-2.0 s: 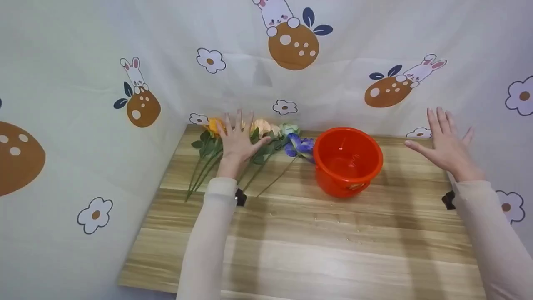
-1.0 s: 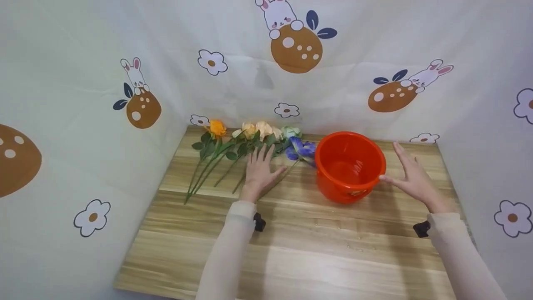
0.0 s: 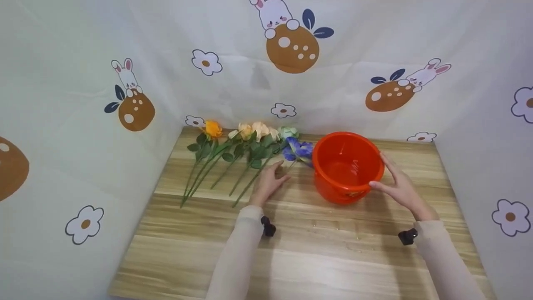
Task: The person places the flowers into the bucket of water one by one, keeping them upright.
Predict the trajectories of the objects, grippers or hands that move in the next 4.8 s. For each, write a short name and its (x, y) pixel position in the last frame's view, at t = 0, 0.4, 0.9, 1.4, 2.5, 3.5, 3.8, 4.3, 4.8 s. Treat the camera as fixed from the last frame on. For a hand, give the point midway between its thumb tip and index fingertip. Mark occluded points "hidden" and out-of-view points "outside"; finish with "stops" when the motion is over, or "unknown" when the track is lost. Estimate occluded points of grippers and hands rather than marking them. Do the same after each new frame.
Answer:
blue iris flower: (297, 152) (297, 153) (298, 154) (297, 148) (301, 121) (320, 83) (332, 80) (348, 90) (358, 109)
left hand: (283, 170) (283, 172) (283, 176) (281, 174) (282, 150) (304, 120) (316, 118) (335, 127) (346, 143)

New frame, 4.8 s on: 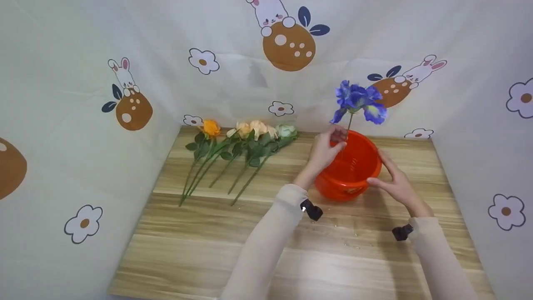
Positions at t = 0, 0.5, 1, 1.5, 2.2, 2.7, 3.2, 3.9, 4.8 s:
blue iris flower: (355, 106) (366, 123) (368, 131) stops
left hand: (343, 140) (350, 157) (347, 165) (347, 160) (337, 143) (303, 138) (269, 150) (246, 169) (248, 179)

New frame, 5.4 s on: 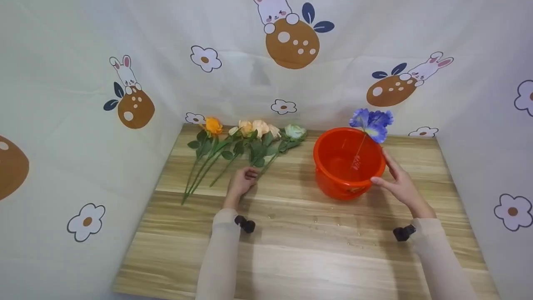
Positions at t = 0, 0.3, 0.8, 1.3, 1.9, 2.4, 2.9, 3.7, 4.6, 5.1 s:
pale green rose: (286, 144) (295, 150) (297, 138) (296, 117) (297, 86) (305, 61) (337, 53) (353, 81) (368, 99) (366, 109)
left hand: (254, 179) (255, 182) (254, 178) (262, 168) (275, 152) (293, 136) (320, 131) (336, 143) (341, 157) (340, 163)

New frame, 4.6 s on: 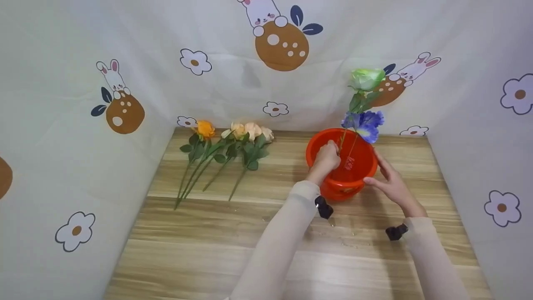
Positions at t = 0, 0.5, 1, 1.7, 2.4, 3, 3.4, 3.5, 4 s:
pale green rose: (359, 100) (357, 110) stops
left hand: (333, 158) (332, 164) (332, 167) (338, 149) (324, 138) (298, 140) (276, 146) (271, 148) (249, 161)

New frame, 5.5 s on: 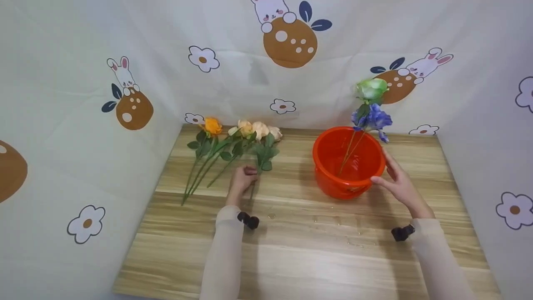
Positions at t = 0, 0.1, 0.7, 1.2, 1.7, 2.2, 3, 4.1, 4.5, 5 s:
cream rose: (266, 151) (267, 151) (271, 140) (273, 129) (276, 119) (280, 108) (319, 91) (352, 110) (349, 118) (349, 125)
left hand: (253, 175) (255, 176) (261, 170) (264, 162) (268, 155) (276, 145) (311, 133) (337, 146) stops

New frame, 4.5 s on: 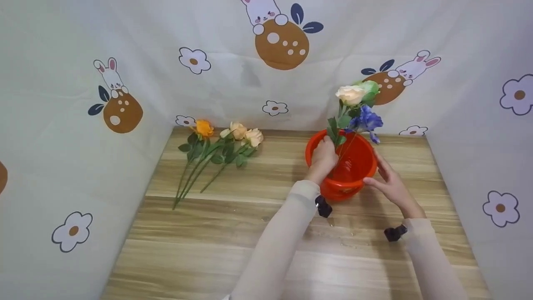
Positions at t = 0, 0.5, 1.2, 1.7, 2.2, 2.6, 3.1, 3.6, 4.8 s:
cream rose: (341, 119) (340, 126) (334, 131) stops
peach rose: (241, 151) (241, 151) (241, 151) (241, 151) (241, 151) (241, 151) (241, 151) (242, 154) (255, 152)
left hand: (329, 149) (327, 149) (316, 138) (282, 138) (246, 149) (226, 160) (213, 173) (217, 179) (235, 183)

